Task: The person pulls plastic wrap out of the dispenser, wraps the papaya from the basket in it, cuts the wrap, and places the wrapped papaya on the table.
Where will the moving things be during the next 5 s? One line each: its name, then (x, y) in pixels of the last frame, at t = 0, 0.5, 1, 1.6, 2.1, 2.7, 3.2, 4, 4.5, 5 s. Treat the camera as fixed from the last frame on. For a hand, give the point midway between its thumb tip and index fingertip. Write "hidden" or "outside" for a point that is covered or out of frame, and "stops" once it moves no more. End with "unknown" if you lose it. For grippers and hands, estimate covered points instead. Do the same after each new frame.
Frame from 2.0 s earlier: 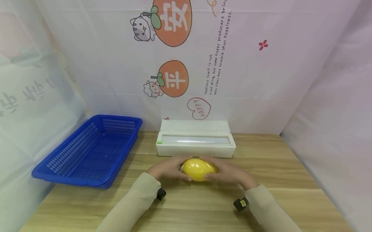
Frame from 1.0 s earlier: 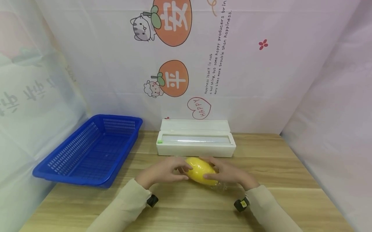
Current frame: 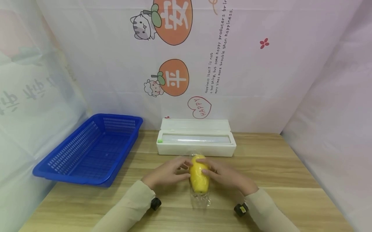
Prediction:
left hand: (196, 171) (195, 184) (204, 188) (204, 185) (203, 182) (200, 182) (202, 182) (200, 176) (200, 181) (201, 179)
right hand: (203, 165) (204, 164) (204, 163) (207, 172) (204, 175) (203, 171) (203, 169) (203, 167) (203, 167) (208, 173)

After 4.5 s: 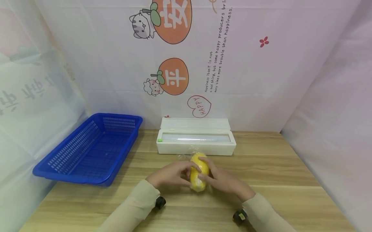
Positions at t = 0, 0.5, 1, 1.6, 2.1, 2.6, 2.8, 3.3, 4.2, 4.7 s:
left hand: (200, 180) (201, 178) (202, 178) (201, 178) (194, 166) (201, 161) (202, 160) (204, 156) (203, 158) (203, 159)

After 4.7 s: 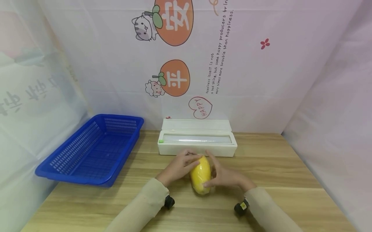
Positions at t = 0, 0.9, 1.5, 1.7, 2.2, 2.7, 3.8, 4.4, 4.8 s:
yellow papaya in plastic wrap: (201, 175) (201, 176) (201, 176) (201, 176) (200, 175) (199, 174) (199, 170) (197, 166) (197, 166)
left hand: (204, 159) (203, 161) (202, 164) (202, 163) (204, 165) (203, 165) (201, 160) (194, 155) (192, 156)

